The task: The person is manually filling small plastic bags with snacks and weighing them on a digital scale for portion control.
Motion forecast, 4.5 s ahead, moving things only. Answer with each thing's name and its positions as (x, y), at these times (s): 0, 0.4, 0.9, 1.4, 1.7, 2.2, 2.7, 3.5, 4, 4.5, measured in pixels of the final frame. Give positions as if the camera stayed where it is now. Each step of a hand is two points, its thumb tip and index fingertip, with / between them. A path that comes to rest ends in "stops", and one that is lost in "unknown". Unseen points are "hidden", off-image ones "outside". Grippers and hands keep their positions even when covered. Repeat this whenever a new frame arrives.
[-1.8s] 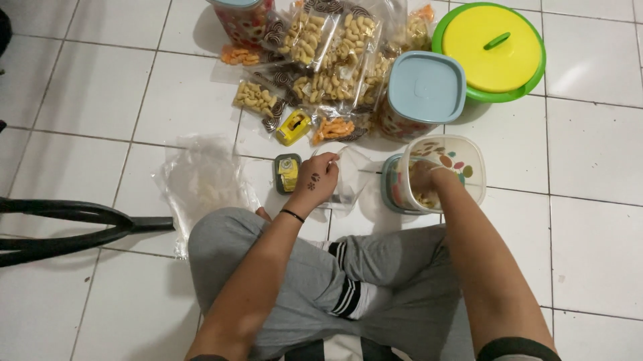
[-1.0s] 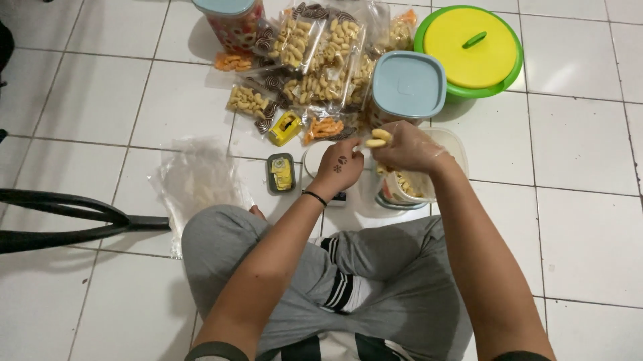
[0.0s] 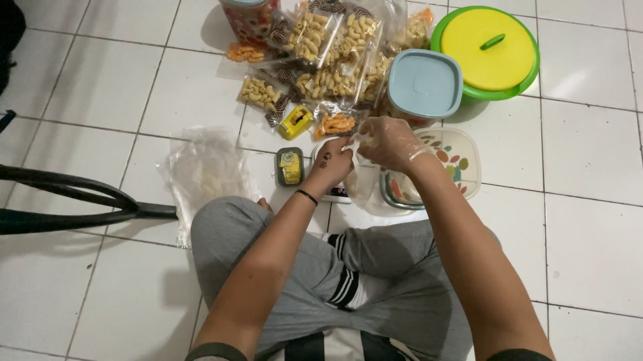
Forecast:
clear plastic snack bag: (362, 178) (359, 175) (348, 171) (340, 151) (342, 153) (345, 162) (335, 162) (350, 162) (350, 163) (335, 145)
handful of pale yellow snacks: hidden hidden hidden hidden hidden hidden hidden (376, 139) (358, 144) hidden
left hand: (348, 151)/(352, 143) (345, 150)/(350, 142) (337, 148)/(345, 139) (314, 123)/(341, 128) (322, 146)/(334, 157) (313, 144)/(322, 166) (312, 147)/(324, 166) (317, 151)/(329, 173) (323, 149)/(341, 168) (308, 145)/(329, 143)
right hand: (361, 157)/(361, 137) (357, 154)/(353, 134) (358, 157)/(360, 126) (363, 129)/(360, 138) (405, 128)/(402, 141) (400, 196)/(405, 180) (411, 187)/(418, 180) (385, 162)/(378, 150) (359, 162)/(341, 126) (350, 163)/(353, 144)

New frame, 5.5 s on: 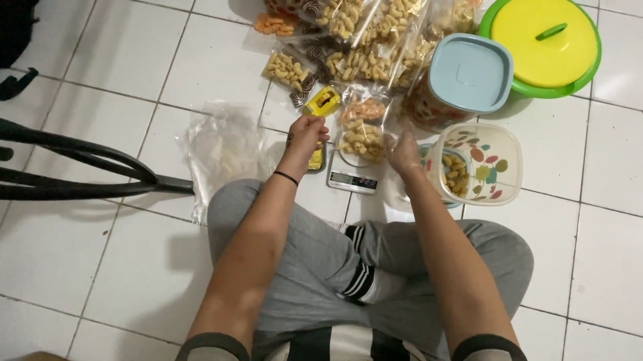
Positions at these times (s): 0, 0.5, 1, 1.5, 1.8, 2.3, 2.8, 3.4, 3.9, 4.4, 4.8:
clear plastic snack bag: (363, 130) (363, 130) (363, 130) (357, 131) (384, 136) (467, 170) (475, 177) (423, 155) (362, 133) stops
left hand: (322, 120)/(323, 121) (328, 126)/(330, 128) (333, 125)/(335, 127) (336, 125)/(337, 127) (381, 149)/(360, 113) (463, 169)/(453, 159) (471, 169)/(466, 169) (407, 141)/(403, 143) (326, 129)/(325, 127) (336, 131)/(337, 132) (337, 130)/(339, 131)
right hand: (388, 140)/(403, 122) (384, 163)/(396, 150) (377, 149)/(394, 141) (379, 127)/(383, 126) (406, 140)/(409, 139) (472, 184)/(482, 168) (480, 185)/(480, 183) (459, 155)/(453, 154) (392, 133)/(404, 124) (390, 169)/(394, 158) (384, 162)/(394, 154)

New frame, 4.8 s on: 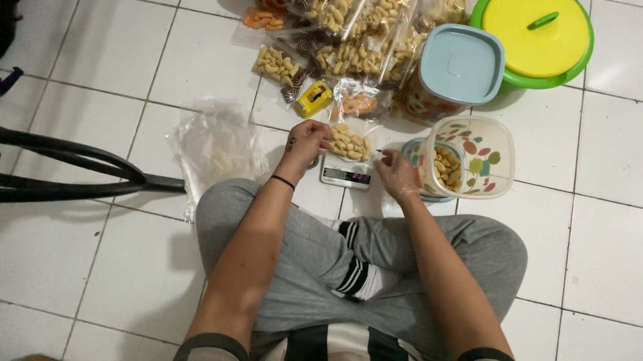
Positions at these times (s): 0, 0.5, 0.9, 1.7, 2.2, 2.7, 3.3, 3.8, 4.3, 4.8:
clear plastic snack bag: (353, 130) (348, 134) (388, 148) (473, 166) (473, 166) (450, 162) (358, 146) (357, 133) stops
left hand: (327, 129)/(329, 130) (329, 129)/(331, 130) (371, 157)/(353, 124) (465, 165)/(458, 156) (469, 157)/(465, 152) (441, 141)/(450, 141) (338, 142)/(338, 143) (329, 131)/(325, 128) (332, 137)/(332, 135) (333, 138)/(333, 135)
right hand: (376, 161)/(386, 152) (375, 132)/(378, 131) (406, 150)/(406, 147) (472, 176)/(476, 175) (483, 173)/(481, 171) (472, 158)/(466, 149) (388, 128)/(383, 127) (381, 140)/(406, 120) (378, 193)/(378, 179) (379, 173)/(387, 160)

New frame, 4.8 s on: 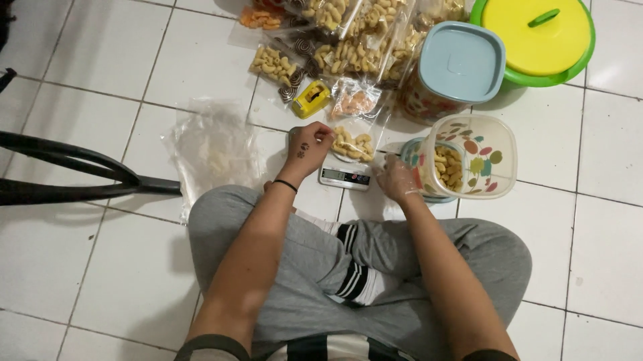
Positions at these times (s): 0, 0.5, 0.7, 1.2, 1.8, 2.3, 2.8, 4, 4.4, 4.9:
clear plastic snack bag: (355, 131) (356, 135) (371, 138) (461, 156) (492, 175) (477, 179) (401, 154) (353, 133) stops
left hand: (331, 137)/(331, 134) (334, 139)/(330, 132) (350, 140)/(333, 121) (445, 157)/(441, 150) (488, 149)/(467, 159) (474, 123)/(466, 125) (372, 142)/(378, 147) (326, 127)/(328, 128) stops
right hand: (378, 172)/(386, 159) (379, 137)/(380, 136) (390, 145)/(391, 143) (465, 168)/(472, 157) (500, 177)/(504, 170) (491, 185)/(493, 175) (429, 164)/(426, 155) (378, 168)/(383, 158) stops

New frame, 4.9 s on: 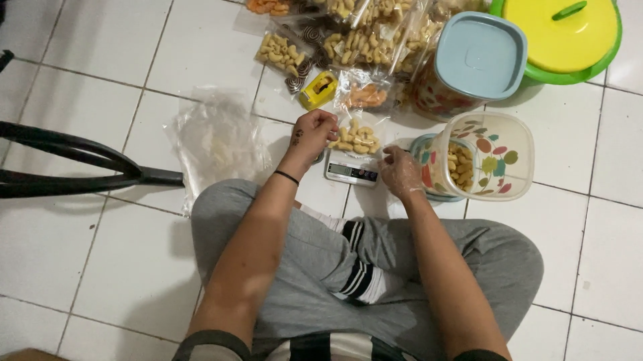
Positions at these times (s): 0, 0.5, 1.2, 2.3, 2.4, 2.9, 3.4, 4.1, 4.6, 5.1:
clear plastic snack bag: (358, 125) (357, 126) (356, 153) (377, 177) (375, 176) (343, 120) (269, 78) (290, 67) (297, 70) (298, 71)
left hand: (334, 120)/(336, 121) (338, 125)/(341, 125) (365, 148)/(356, 163) (369, 165)/(365, 172) (360, 158)/(354, 165) (316, 107)/(328, 123) (229, 61)/(253, 86) (240, 58)/(261, 67) (250, 64)/(270, 71) (250, 66)/(272, 73)
right hand: (383, 163)/(385, 152) (376, 118)/(404, 108) (358, 186)/(361, 169) (390, 170)/(386, 164) (400, 170)/(394, 163) (372, 113)/(363, 106) (313, 53)/(311, 54) (317, 129)/(319, 124) (315, 124)/(318, 118) (315, 123)/(321, 118)

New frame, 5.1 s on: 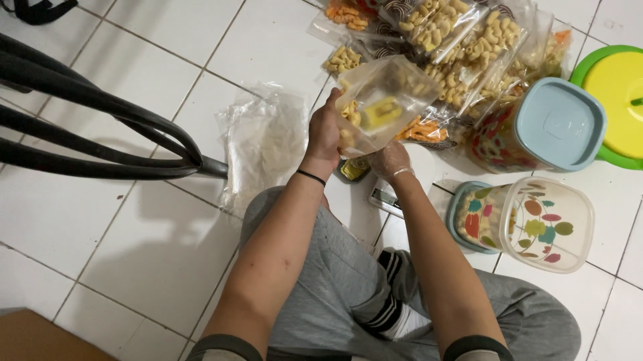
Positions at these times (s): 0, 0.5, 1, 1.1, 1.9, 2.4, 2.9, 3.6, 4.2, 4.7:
clear plastic snack bag: (381, 105) (387, 120) (419, 155) (432, 178) (426, 209) (417, 173) (410, 170) (451, 220) (435, 200) (432, 205)
small yellow sachet: hidden hidden (471, 177) (454, 190) (416, 204) hidden hidden hidden hidden hidden
left hand: (334, 89)/(350, 100) (345, 101)/(354, 109) (386, 129)/(397, 142) (392, 141)/(402, 156) (410, 168)/(411, 187) (381, 155)/(385, 166) (375, 153)/(380, 165) (441, 202)/(439, 198) (421, 180)/(422, 172) (423, 193)/(429, 191)
right hand: (370, 154)/(375, 149) (433, 150)/(437, 144) (479, 175)/(480, 174) (458, 189)/(459, 186) (412, 206)/(419, 201) (491, 201)/(505, 176) (455, 228)/(511, 186) (480, 212)/(472, 212) (472, 204)/(463, 202) (465, 208)/(459, 200)

